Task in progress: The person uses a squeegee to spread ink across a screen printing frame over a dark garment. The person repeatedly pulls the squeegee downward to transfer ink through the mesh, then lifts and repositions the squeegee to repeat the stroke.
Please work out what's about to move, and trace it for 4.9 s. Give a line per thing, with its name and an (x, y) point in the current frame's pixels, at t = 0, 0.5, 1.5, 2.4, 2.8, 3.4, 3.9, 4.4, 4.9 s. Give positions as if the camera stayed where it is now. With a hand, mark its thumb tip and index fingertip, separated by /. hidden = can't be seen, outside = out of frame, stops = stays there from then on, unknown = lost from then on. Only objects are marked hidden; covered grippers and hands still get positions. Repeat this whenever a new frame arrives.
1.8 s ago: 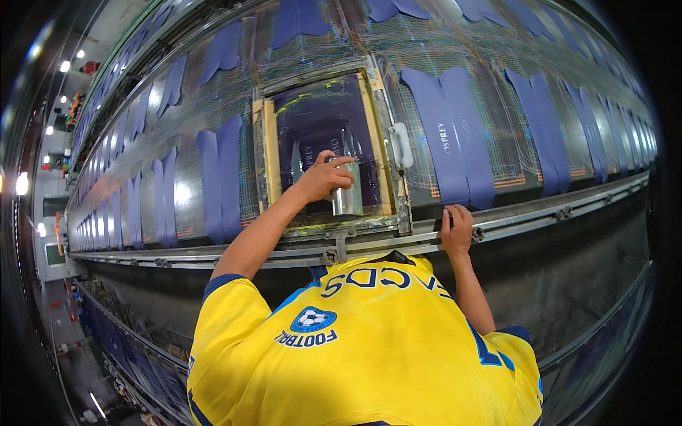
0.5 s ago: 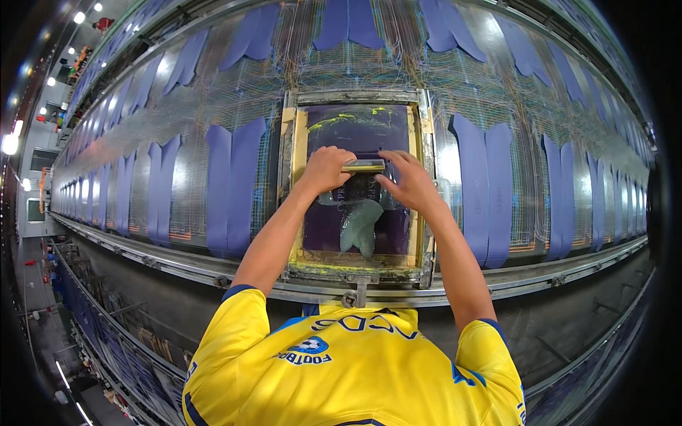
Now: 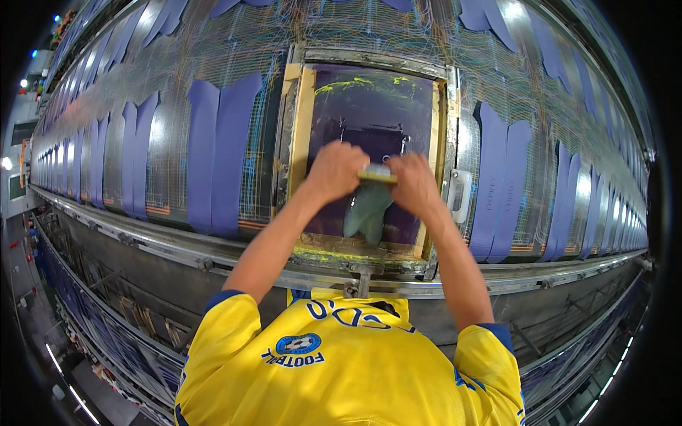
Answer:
metal-handled squeegee: (374, 175) (380, 157) (384, 154) (380, 256) (383, 264) (432, 253) (436, 243) (437, 157) (437, 164)
screen printing frame: (370, 162) (370, 162) (370, 162) (370, 162) (380, 149) (404, 165) (415, 172) (428, 177) (428, 177)
left hand: (359, 173)/(359, 168) (362, 162)/(362, 153) (371, 159)/(366, 153) (363, 260)/(369, 251) (357, 265)/(363, 259) (421, 255)/(422, 250) (415, 252)/(422, 242) (426, 160)/(423, 154) (422, 168)/(419, 163)
right hand: (393, 183)/(391, 168) (391, 164)/(394, 152) (394, 159)/(398, 149) (392, 266)/(398, 236) (488, 186)/(490, 187) (512, 201)/(511, 199) (510, 183)/(510, 182) (446, 167)/(449, 155) (451, 172)/(454, 165)

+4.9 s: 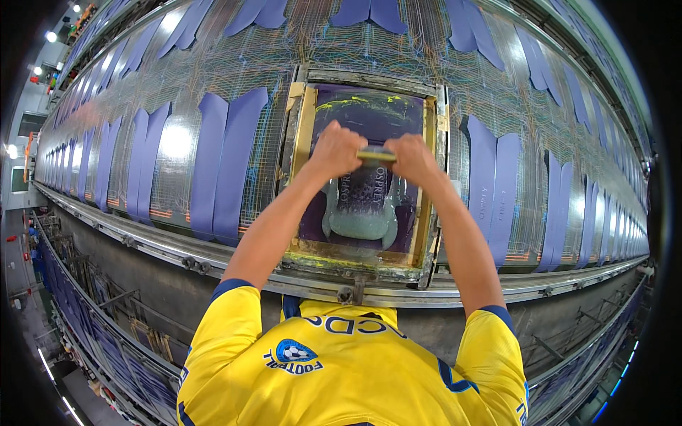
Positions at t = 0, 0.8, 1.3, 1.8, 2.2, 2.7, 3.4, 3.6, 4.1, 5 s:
metal-handled squeegee: (374, 154) (374, 150) (375, 146) (373, 162) (366, 218) (383, 212) (325, 239) (337, 227) (355, 184) (361, 250)
screen printing frame: (364, 173) (364, 173) (364, 173) (364, 173) (364, 173) (374, 159) (327, 173) (337, 185) (335, 237) (335, 237)
left hand: (359, 158)/(355, 153) (360, 156)/(358, 151) (361, 149)/(356, 144) (359, 166)/(357, 160) (345, 222)/(356, 206) (363, 214)/(370, 206) (310, 242)/(311, 234) (322, 232)/(321, 225) (344, 185)/(340, 182) (342, 244)/(347, 244)
right hand: (389, 161)/(391, 154) (389, 160)/(388, 152) (389, 153)/(391, 147) (386, 170)/(386, 164) (446, 163)/(456, 157) (466, 158)/(465, 164) (422, 158)/(422, 166) (428, 173)/(429, 179) (368, 197)/(369, 184) (378, 253)/(374, 244)

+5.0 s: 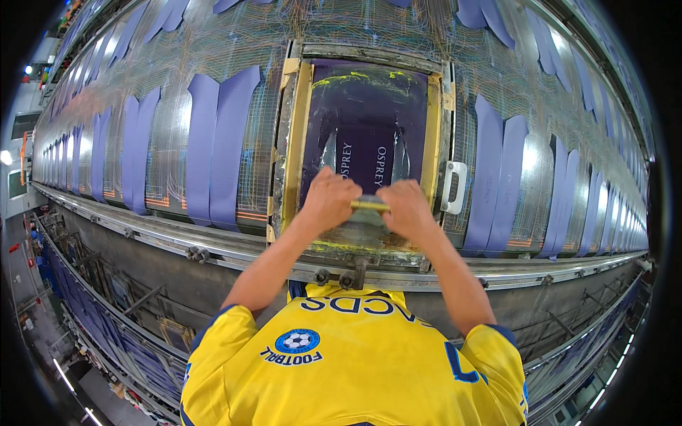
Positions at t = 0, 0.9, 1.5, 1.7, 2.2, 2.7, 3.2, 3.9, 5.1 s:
metal-handled squeegee: (369, 204) (372, 203) (377, 121) (380, 146) (380, 179) (370, 154) (328, 181) (340, 99) (340, 105)
screen printing frame: (365, 152) (365, 152) (365, 152) (365, 152) (371, 130) (365, 113) (329, 112) (327, 119) (327, 119)
left hand: (348, 199)/(353, 197) (356, 199)/(358, 198) (369, 124)/(361, 119) (364, 144)/(361, 143) (360, 182)/(369, 169) (352, 159)/(353, 151) (311, 187)/(313, 175) (336, 107)/(324, 99) (329, 107)/(323, 103)
right hand: (387, 209)/(382, 198) (387, 206)/(384, 194) (395, 127)/(391, 119) (396, 152)/(393, 144) (458, 125)/(461, 126) (456, 109)/(456, 114) (422, 106)/(425, 114) (351, 109)/(357, 97) (356, 114)/(356, 106)

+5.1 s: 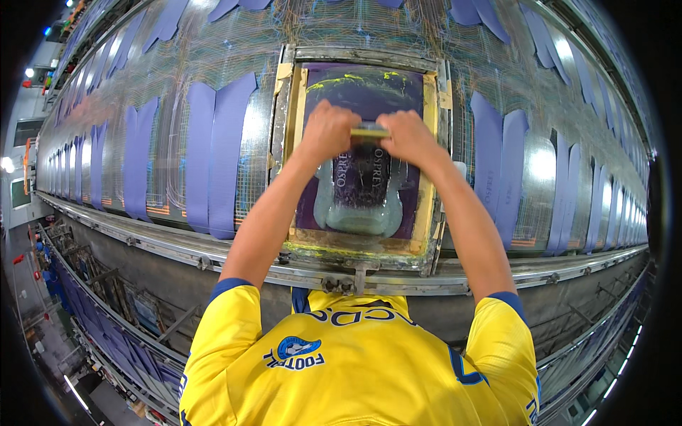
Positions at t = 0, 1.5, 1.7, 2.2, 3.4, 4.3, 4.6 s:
metal-handled squeegee: (368, 131) (376, 199) (389, 202) (387, 226) (382, 132) (379, 159) (379, 110)
screen printing frame: (361, 155) (361, 155) (381, 148) (381, 149) (373, 130) stops
left hand: (357, 134)/(351, 130) (354, 205)/(360, 194) (366, 201)/(372, 193) (377, 231)/(378, 217) (364, 128)/(365, 125) (359, 158)/(359, 152) (358, 112)/(358, 110)
right hand: (384, 140)/(384, 132) (406, 168)/(414, 154) (470, 135)/(473, 140) (505, 153)/(505, 159) (403, 142)/(400, 124) (401, 170)/(400, 154) (398, 125)/(397, 111)

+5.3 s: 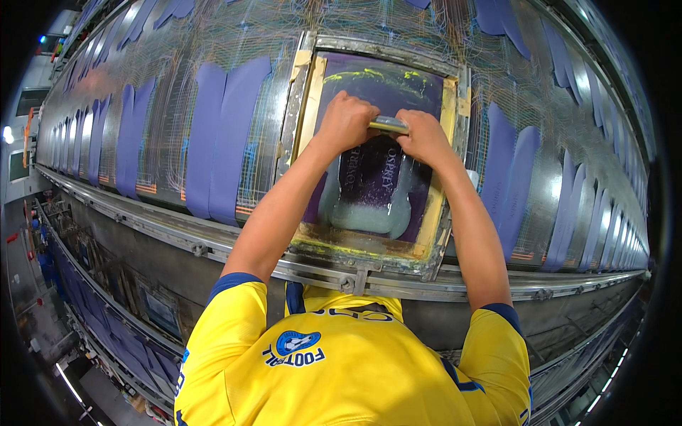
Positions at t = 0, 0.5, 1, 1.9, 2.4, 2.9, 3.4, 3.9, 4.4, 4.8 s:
metal-handled squeegee: (386, 125) (375, 228) (374, 238) (394, 238) (420, 149) (422, 150) (416, 191) (413, 189) (422, 147) (421, 152)
screen printing frame: (377, 150) (377, 150) (380, 164) (397, 168) (408, 170) stops
left hand: (376, 131)/(370, 122) (351, 223)/(361, 213) (344, 235)/(354, 227) (380, 240)/(384, 229) (407, 155)/(408, 149) (410, 158)/(408, 152) (399, 191)/(403, 185) (400, 183)/(400, 182) (410, 153)/(409, 145) (408, 159)/(406, 155)
right hand: (399, 135)/(401, 127) (424, 200)/(432, 185) (477, 172)/(478, 181) (481, 174)/(483, 177) (429, 163)/(433, 155) (433, 163)/(432, 154) (426, 200)/(429, 191) (425, 191)/(424, 184) (430, 159)/(433, 150) (428, 163)/(429, 157)

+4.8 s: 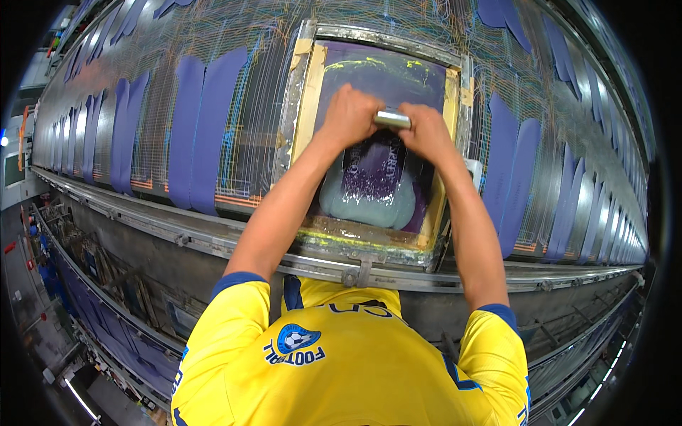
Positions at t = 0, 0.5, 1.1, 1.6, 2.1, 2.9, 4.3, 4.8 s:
metal-handled squeegee: (390, 119) (372, 210) (339, 184) (324, 210) (335, 83) (328, 110) (315, 181) (315, 186)
screen printing frame: (377, 141) (372, 141) (345, 123) (337, 123) (331, 120) (331, 120) (331, 120) (340, 122)
left hand: (376, 127)/(373, 122) (352, 211)/(358, 203) (323, 189)/(329, 180) (311, 211)/(311, 204) (320, 92)/(318, 85) (313, 114)/(313, 108) (298, 175)/(304, 170) (296, 180)/(304, 175)
right hand: (399, 131)/(401, 125) (474, 150)/(482, 151) (443, 141)/(444, 146) (433, 129)/(435, 136) (349, 88)/(357, 77) (343, 120)/(342, 109) (329, 189)/(330, 169) (434, 127)/(438, 134)

